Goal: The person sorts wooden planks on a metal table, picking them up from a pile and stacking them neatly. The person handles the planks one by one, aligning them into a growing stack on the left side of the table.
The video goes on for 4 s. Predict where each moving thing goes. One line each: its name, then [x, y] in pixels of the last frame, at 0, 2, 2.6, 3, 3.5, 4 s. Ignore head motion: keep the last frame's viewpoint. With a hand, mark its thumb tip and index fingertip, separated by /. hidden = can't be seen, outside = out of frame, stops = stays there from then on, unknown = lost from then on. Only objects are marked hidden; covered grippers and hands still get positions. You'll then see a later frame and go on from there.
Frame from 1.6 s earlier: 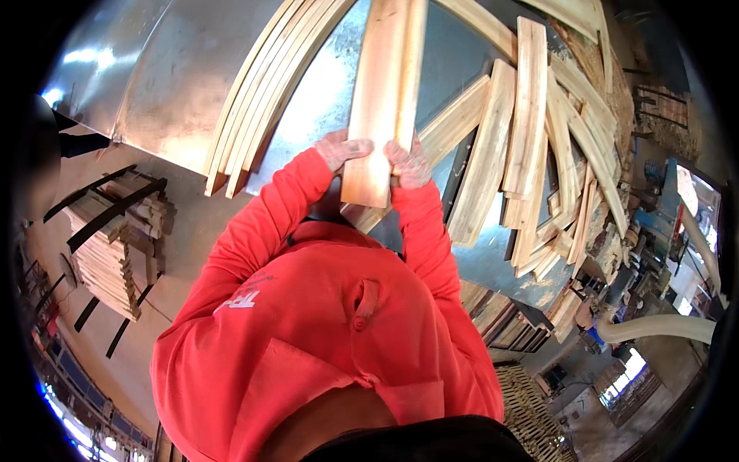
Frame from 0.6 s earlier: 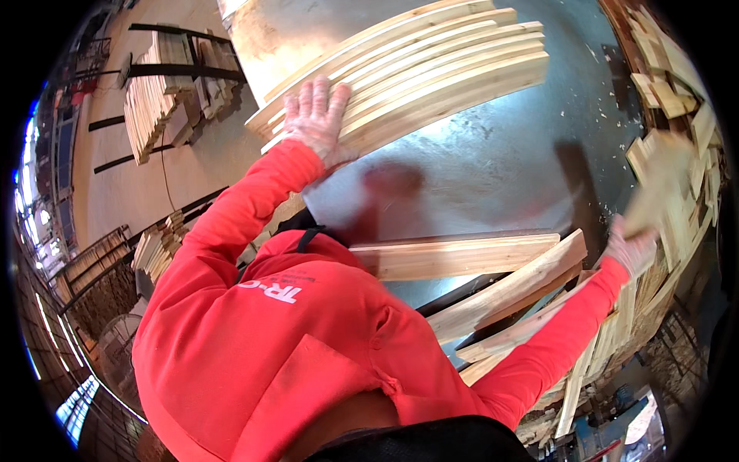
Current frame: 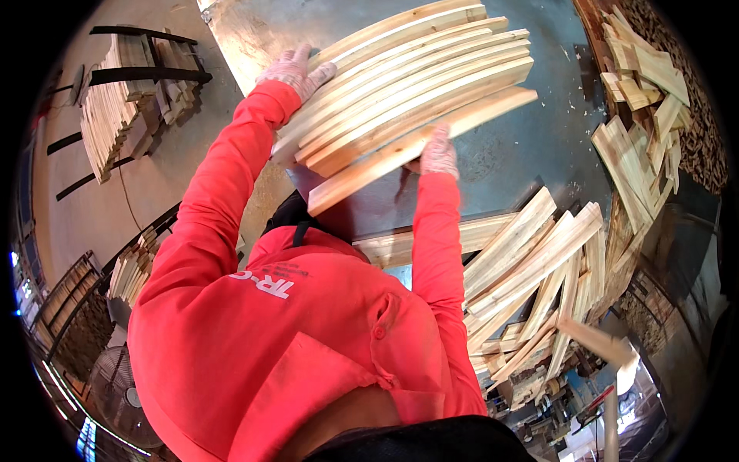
long reddish wooden plank: [425, 141] [85, 121] [125, 78] [122, 82] [136, 90] [141, 79]
left hand: [333, 67]/[307, 49] [90, 133]/[88, 141] [129, 98]/[128, 101] [123, 99]/[126, 95] [130, 93]/[140, 94] [121, 90]/[122, 91]
right hand: [443, 122]/[432, 132] [413, 139]/[449, 163] [318, 98]/[346, 115] [317, 89]/[347, 105] [340, 91]/[372, 111] [402, 123]/[432, 150]

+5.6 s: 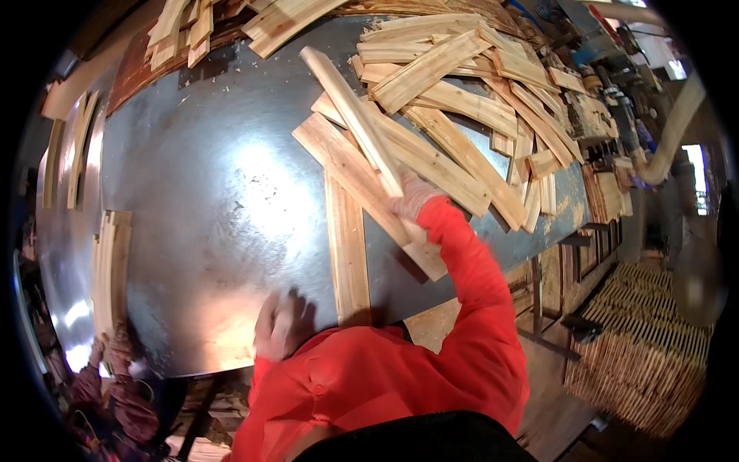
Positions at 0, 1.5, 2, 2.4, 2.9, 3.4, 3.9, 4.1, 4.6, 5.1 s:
knotty pale plank: [356, 121] [326, 212] [345, 255] [341, 256] [350, 259] [307, 272] [280, 257] [266, 266] [269, 270] hidden
knotty wooden plank: [360, 185] [370, 172] [356, 248] hidden hidden hidden hidden hidden hidden hidden
curved pale plank: [421, 156] [421, 156] [421, 156] [401, 185] [389, 235] [345, 267] hidden hidden hidden hidden
curved knotty plank: hidden hidden [458, 184] [458, 184] [458, 184] [372, 183] [353, 276] [343, 297] [302, 296] hidden
light wooden plank: hidden hidden hidden hidden hidden hidden [362, 199] [368, 216] [334, 261] hidden
left hand: [287, 312]/[278, 296] [346, 277]/[347, 249] [361, 250]/[325, 243] [342, 259]/[330, 250] [346, 258]/[341, 255] [346, 275]/[333, 268] [352, 278]/[344, 275] [339, 299]/[340, 291] [340, 287]/[317, 288] [303, 303]/[247, 291]
right hand: [389, 205]/[400, 175] [398, 200]/[417, 162] [353, 264]/[355, 232] [418, 217]/[431, 176] [401, 268]/[399, 225] [390, 192]/[386, 146] [399, 244]/[418, 205] [398, 257]/[409, 231] [378, 322]/[376, 280] [320, 351]/[308, 304]

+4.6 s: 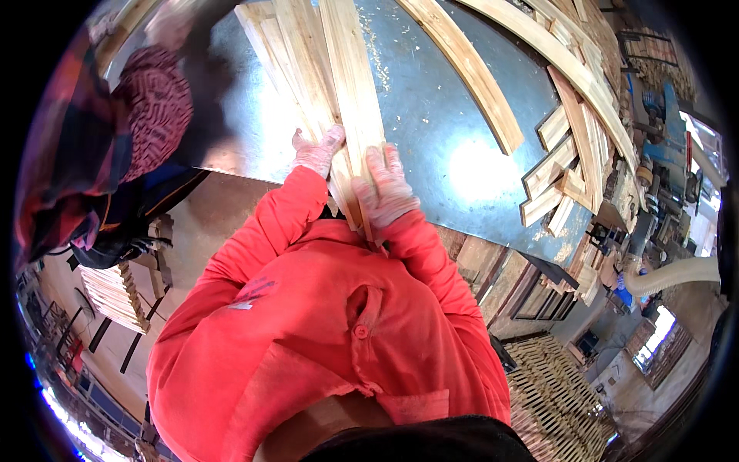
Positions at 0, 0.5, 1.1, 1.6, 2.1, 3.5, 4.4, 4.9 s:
wide grained wooden plank: [415, 48] [415, 48] [339, 114] [328, 86] [297, 69] hidden hidden hidden
bundle of curved pale planks: hidden [310, 50] [287, 81] [281, 78] [265, 63] [264, 89] [265, 80] [287, 86]
broad curved plank: hidden hidden [500, 58] [500, 58] [454, 33] [385, 88] [321, 38] [303, 64]
straight pale plank: hidden hidden hidden hidden [512, 23] [465, 153] [340, 64] [318, 61]
left hand: [340, 131]/[310, 127] [295, 118]/[250, 74] [290, 140]/[250, 95] [301, 131]/[252, 90] [286, 133]/[246, 92] [349, 144]/[361, 120] [305, 135]/[272, 108] [244, 120]/[239, 118]
right hand: [353, 185]/[380, 144] [274, 180]/[294, 130] [333, 150]/[366, 128] [317, 139]/[349, 99] [436, 28]/[481, 57] [471, 153]/[469, 155] [319, 145]/[349, 114] [294, 103]/[349, 58]

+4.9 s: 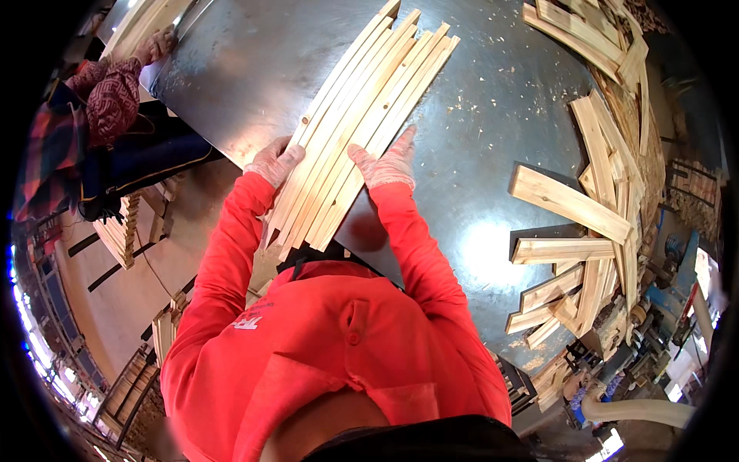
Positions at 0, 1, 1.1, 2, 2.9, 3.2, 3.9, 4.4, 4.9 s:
bundle of curved pale planks: [352, 133] [320, 107] [325, 104] [298, 31] hidden hidden hidden hidden hidden
curved orange-brown plank: hidden [332, 149] [343, 141] [375, 125] stops
smooth curved plank: [569, 203] [569, 203] [569, 203] [569, 203] [484, 157] [387, 156] [404, 127] stops
long pale plank: hidden hidden hidden hidden [557, 95] [499, 131] [480, 150] [513, 180] [466, 151]
broad pale plank: hidden hidden hidden hidden hidden hidden hidden [608, 152] [532, 131]
left hand: [301, 148]/[296, 139] [305, 145]/[274, 95] [310, 157]/[288, 100] [290, 142]/[287, 113] [460, 193]/[449, 172] [376, 183]/[375, 149] [454, 184]/[461, 170] [493, 202]/[482, 199] [462, 180]/[451, 173]
right hand: [352, 153]/[418, 130] [446, 192]/[505, 186] [444, 185]/[501, 173] [425, 145]/[446, 104] [565, 150]/[587, 128] [480, 174]/[509, 154] [561, 244]/[593, 245] [568, 147]/[578, 137] [533, 165]/[550, 142]

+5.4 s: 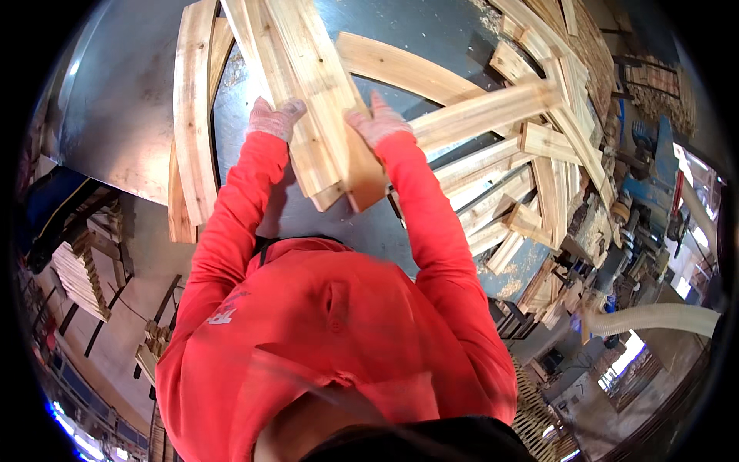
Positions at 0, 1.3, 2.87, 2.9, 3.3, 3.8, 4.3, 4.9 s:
long pale plank: [289, 98] [291, 82] [227, 56] stops
broad pale plank: [329, 98] [307, 84] [264, 44] [264, 44] [264, 44] [264, 44] hidden hidden
arched tan plank: [416, 72] [416, 72] [416, 72] [416, 72] [462, 45] [347, 58] [251, 73] hidden
knotty yellowish plank: hidden hidden [438, 112] [433, 116] [440, 117] [454, 59] [450, 115] [251, 76]
curved orange-streaked plank: hidden hidden hidden hidden hidden [546, 117] [546, 117] [334, 98]
left hand: [294, 105]/[284, 99] [294, 115]/[245, 79] [285, 106]/[260, 52] [330, 98]/[308, 37] [388, 83]/[395, 60] [319, 145]/[299, 106] [248, 142]/[204, 108] [229, 165]/[210, 132]
right hand: [348, 117]/[381, 97] [313, 125]/[336, 96] [465, 89]/[474, 87] [464, 91]/[472, 89] [453, 99]/[459, 98] [461, 92]/[494, 59] [473, 109]/[461, 88] [387, 97]/[365, 51]

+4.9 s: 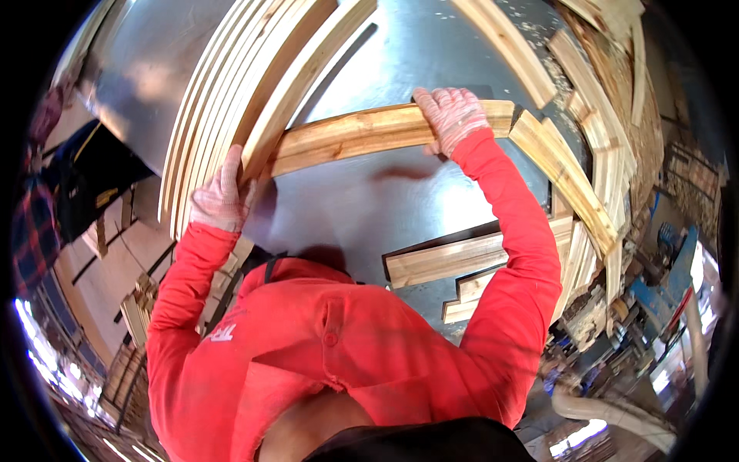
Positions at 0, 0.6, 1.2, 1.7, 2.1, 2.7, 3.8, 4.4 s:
knotty yellowish plank: [294, 83] [346, 95] [268, 96] [261, 94] [261, 94] [261, 94] hidden hidden
curved orange-streaked plank: [375, 129] [412, 163] [361, 193] [319, 147] stops
yellow wooden plank: [566, 173] [566, 173] [566, 173] [566, 173] [566, 173] [460, 102] hidden hidden
long pale curved plank: [506, 44] [506, 44] [506, 44] [506, 44] [473, 26] [587, 128] [550, 191] [484, 162]
curved tan plank: hidden hidden hidden [605, 208] [605, 208] [605, 208] [543, 132] [406, 137]
left hand: [250, 180]/[236, 146] [280, 183]/[266, 140] [234, 165]/[221, 132] [225, 171]/[214, 138] [255, 173]/[245, 135] [438, 198]/[426, 146] [480, 155]/[477, 108] [374, 174]/[379, 158]
right hand: [429, 147]/[420, 90] [474, 214]/[486, 197] [401, 185]/[394, 180] [408, 55]/[419, 35] [465, 67]/[513, 58] [541, 183]/[572, 184] [524, 219]/[510, 206] [459, 199]/[447, 191]

